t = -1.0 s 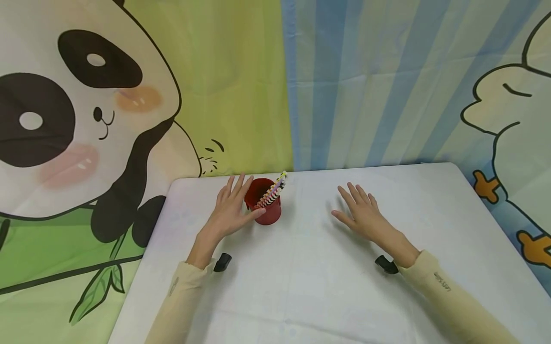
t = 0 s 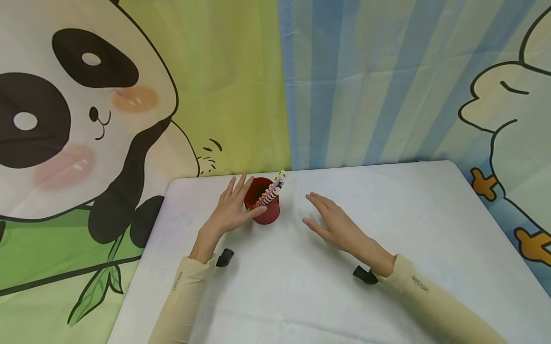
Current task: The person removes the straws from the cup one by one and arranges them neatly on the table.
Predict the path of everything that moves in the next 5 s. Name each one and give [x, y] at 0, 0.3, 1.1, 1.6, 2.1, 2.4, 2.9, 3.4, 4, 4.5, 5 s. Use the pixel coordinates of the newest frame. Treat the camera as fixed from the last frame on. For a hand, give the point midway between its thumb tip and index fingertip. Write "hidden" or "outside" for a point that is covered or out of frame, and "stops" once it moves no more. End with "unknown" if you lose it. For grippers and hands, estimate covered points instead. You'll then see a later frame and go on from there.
black-and-white striped straw: [268, 199] [268, 199] [268, 199] [268, 199] [267, 199] [267, 198] [267, 198] [270, 196] [277, 192] [285, 189] [294, 187]
right hand: [304, 209] [292, 210] [273, 205] [267, 203] [266, 203] [267, 202] [267, 200] [272, 196] [283, 190] [295, 185] [308, 181]

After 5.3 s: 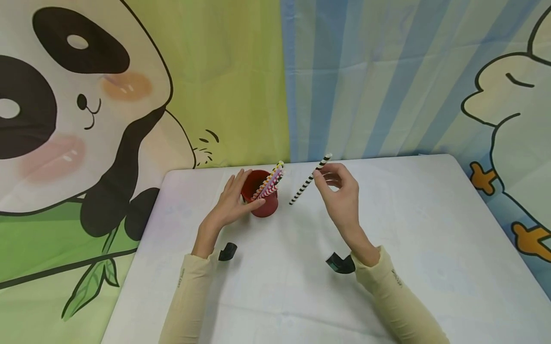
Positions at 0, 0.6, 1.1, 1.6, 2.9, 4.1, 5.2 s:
black-and-white striped straw: [310, 179] [319, 182] [322, 185] [327, 187] stops
right hand: [315, 173] [314, 174] [310, 180] [311, 186] [310, 190] [309, 190] [302, 187]

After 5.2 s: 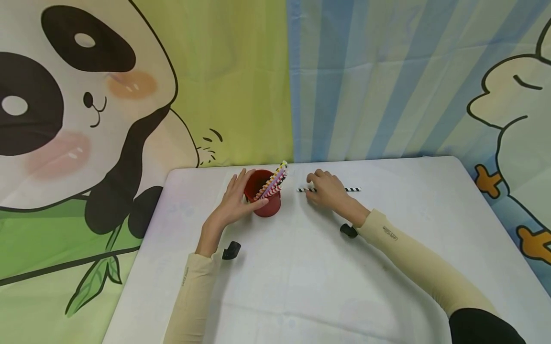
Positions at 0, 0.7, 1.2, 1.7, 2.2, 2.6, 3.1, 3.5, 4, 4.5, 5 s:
right hand: [305, 187] [298, 187] [293, 191] [284, 194] [274, 196] [270, 196] [268, 196] [269, 196] [271, 193] [276, 189] [282, 186]

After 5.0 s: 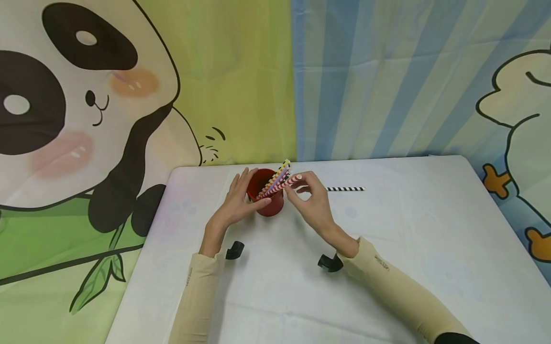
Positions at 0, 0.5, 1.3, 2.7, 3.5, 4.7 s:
red-and-white striped straw: [280, 186] [285, 186] [304, 182] [331, 188] [331, 190] [331, 198]
right hand: [286, 186] [294, 184] [315, 180] [326, 182] [317, 190] [315, 198]

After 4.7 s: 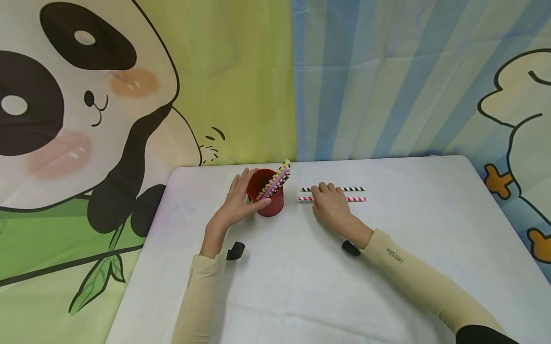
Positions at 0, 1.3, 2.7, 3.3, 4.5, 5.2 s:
right hand: [315, 198] [316, 198] [297, 194] [285, 187] [281, 188] [286, 181]

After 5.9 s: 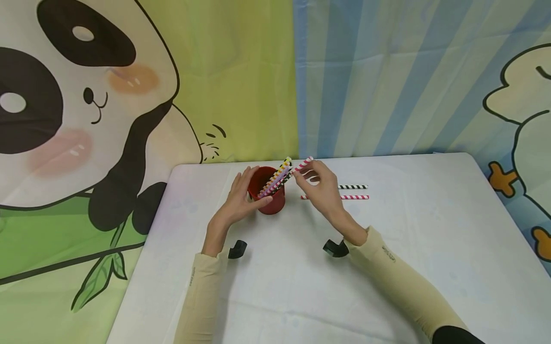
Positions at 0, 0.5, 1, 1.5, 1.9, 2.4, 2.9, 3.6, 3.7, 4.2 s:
pink-and-white striped straw: [287, 177] [294, 174] [306, 169] [325, 163] [325, 166] [326, 180] [327, 192] [332, 207] stops
right hand: [295, 173] [303, 170] [315, 167] [330, 161] [329, 163] [319, 172] [312, 188] [314, 203] stops

